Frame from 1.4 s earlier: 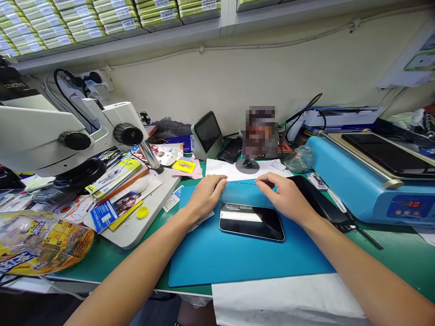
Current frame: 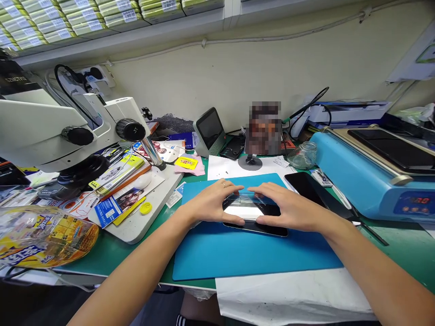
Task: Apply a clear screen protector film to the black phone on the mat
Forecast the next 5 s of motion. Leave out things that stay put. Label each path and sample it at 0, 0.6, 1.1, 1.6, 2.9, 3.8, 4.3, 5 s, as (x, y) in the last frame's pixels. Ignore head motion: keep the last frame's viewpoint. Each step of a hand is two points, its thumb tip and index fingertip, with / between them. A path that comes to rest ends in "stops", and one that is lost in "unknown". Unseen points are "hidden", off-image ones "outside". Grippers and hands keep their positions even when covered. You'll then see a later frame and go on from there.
clear screen protector: (250, 205) (250, 212) (249, 214) stops
left hand: (245, 226)/(249, 189) (240, 232)/(244, 204) (239, 230)/(244, 204) (239, 230)/(243, 204) (238, 229)/(231, 207) stops
right hand: (257, 217)/(246, 193) (260, 230)/(253, 207) (258, 231)/(250, 206) (256, 195)/(255, 199) (261, 191)/(261, 197) (272, 235)/(257, 206) (271, 235)/(258, 206) (265, 230)/(253, 205)

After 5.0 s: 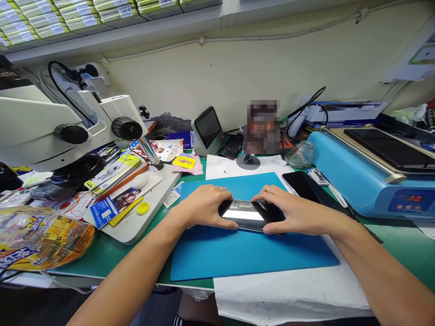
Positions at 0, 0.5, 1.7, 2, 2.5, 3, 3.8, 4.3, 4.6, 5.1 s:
clear screen protector: (249, 214) (250, 214) (254, 219) (260, 219) stops
white cleaning wipe: hidden hidden (189, 226) (202, 212) (223, 212) (256, 224) (279, 229) (250, 219) (274, 219) (281, 231)
left hand: (238, 228)/(230, 206) (237, 230)/(232, 203) (232, 226)/(229, 199) (204, 215)/(201, 210) (219, 214)/(225, 216) (265, 245)/(257, 222) (296, 252)/(277, 225) (253, 237)/(248, 219) (279, 233)/(271, 221) (279, 246)/(277, 227)
right hand: (263, 229)/(251, 204) (261, 228)/(247, 202) (252, 202)/(253, 203) (253, 201)/(254, 204) (253, 201)/(253, 203) (252, 200)/(252, 203) (252, 200)/(251, 202) (253, 200)/(252, 202) (257, 194)/(252, 201) (263, 187)/(253, 199)

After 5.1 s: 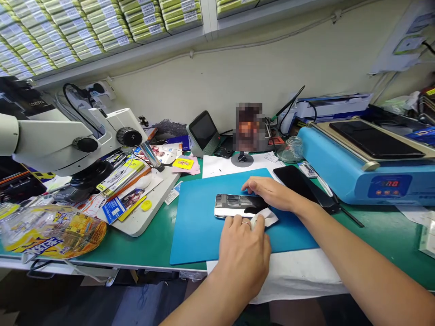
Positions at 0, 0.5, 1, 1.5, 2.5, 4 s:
white cleaning wipe: (266, 218) (230, 206) (268, 211) (259, 201) (217, 212) (231, 192)
left hand: (263, 232)/(263, 216) (228, 217)/(228, 205) (267, 225)/(265, 224) (259, 209)/(256, 207) (219, 228)/(218, 212) (239, 198)/(231, 199)
right hand: (247, 180)/(243, 193) (247, 180)/(243, 193) (249, 178)/(243, 192) (250, 178)/(243, 193) (243, 216)/(236, 196) (247, 180)/(244, 191)

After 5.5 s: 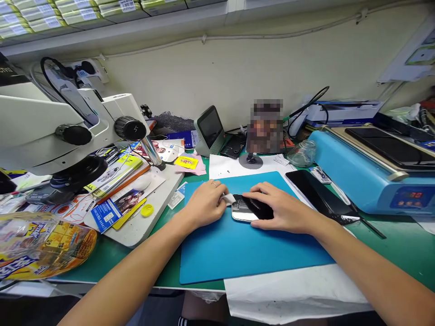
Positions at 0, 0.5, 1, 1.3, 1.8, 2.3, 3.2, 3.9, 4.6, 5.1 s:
white cleaning wipe: (228, 199) (242, 207) (249, 207) (268, 194) (269, 218) (279, 218) (264, 215) (240, 212) (271, 210) (276, 209)
left hand: (222, 200)/(230, 197) (245, 198)/(239, 202) (243, 197)/(238, 206) (244, 201)/(239, 208) (247, 226)/(249, 199) (244, 227)/(244, 205) (243, 232)/(242, 198) (238, 214)/(236, 198) (237, 211)/(235, 200) (238, 227)/(238, 200)
right hand: (253, 224)/(241, 196) (245, 216)/(248, 208) (259, 194)/(259, 198) (265, 184)/(262, 174) (272, 245)/(262, 247) (261, 248)/(265, 208) (233, 244)/(246, 207) (221, 246)/(226, 206) (252, 235)/(258, 201) (259, 231)/(265, 200)

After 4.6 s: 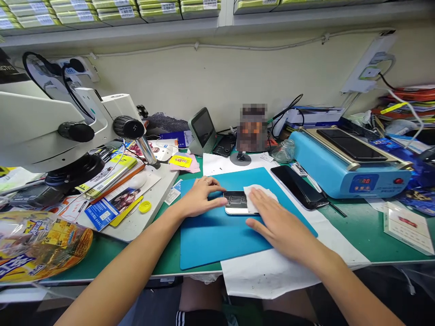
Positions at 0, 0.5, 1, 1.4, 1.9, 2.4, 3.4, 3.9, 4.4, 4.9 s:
white cleaning wipe: (259, 197) (263, 196) (269, 197) (270, 199) (248, 197) (259, 207) (249, 205) (277, 191) (285, 191) (285, 191)
left hand: (230, 200)/(228, 193) (231, 216)/(230, 192) (231, 215)/(230, 193) (231, 215)/(230, 193) (231, 214)/(230, 192) (229, 216)/(229, 192) (232, 202)/(229, 186) (237, 218)/(231, 192) (227, 215)/(224, 194) (228, 214)/(225, 188)
right hand: (244, 220)/(248, 192) (250, 217)/(253, 191) (250, 211)/(258, 190) (251, 215)/(258, 195) (225, 220)/(234, 192) (246, 235)/(246, 203) (242, 225)/(236, 203) (283, 194)/(275, 194) (225, 187)/(220, 195) (226, 187)/(218, 193)

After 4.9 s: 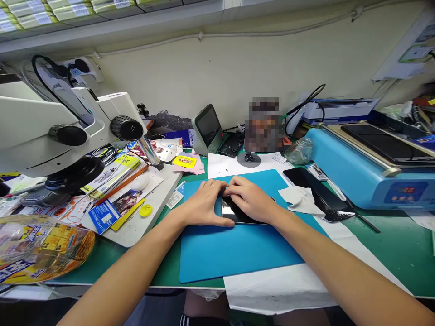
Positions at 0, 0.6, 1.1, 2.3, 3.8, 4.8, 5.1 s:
clear screen protector: (241, 211) (242, 211) (242, 212) (245, 202) (244, 187) stops
white cleaning wipe: (300, 199) (300, 199) (300, 199) (300, 199) (291, 198) (266, 212) (242, 203)
left hand: (233, 223)/(230, 194) (233, 223)/(229, 194) (233, 222)/(230, 192) (233, 218)/(234, 193) (234, 228)/(229, 197) (232, 227)/(228, 197) (229, 197)/(227, 199)
right hand: (231, 192)/(223, 199) (230, 193)/(222, 199) (224, 192)/(226, 202) (229, 205)/(227, 199) (279, 189)/(284, 184) (248, 243)/(248, 210) (213, 234)/(225, 198)

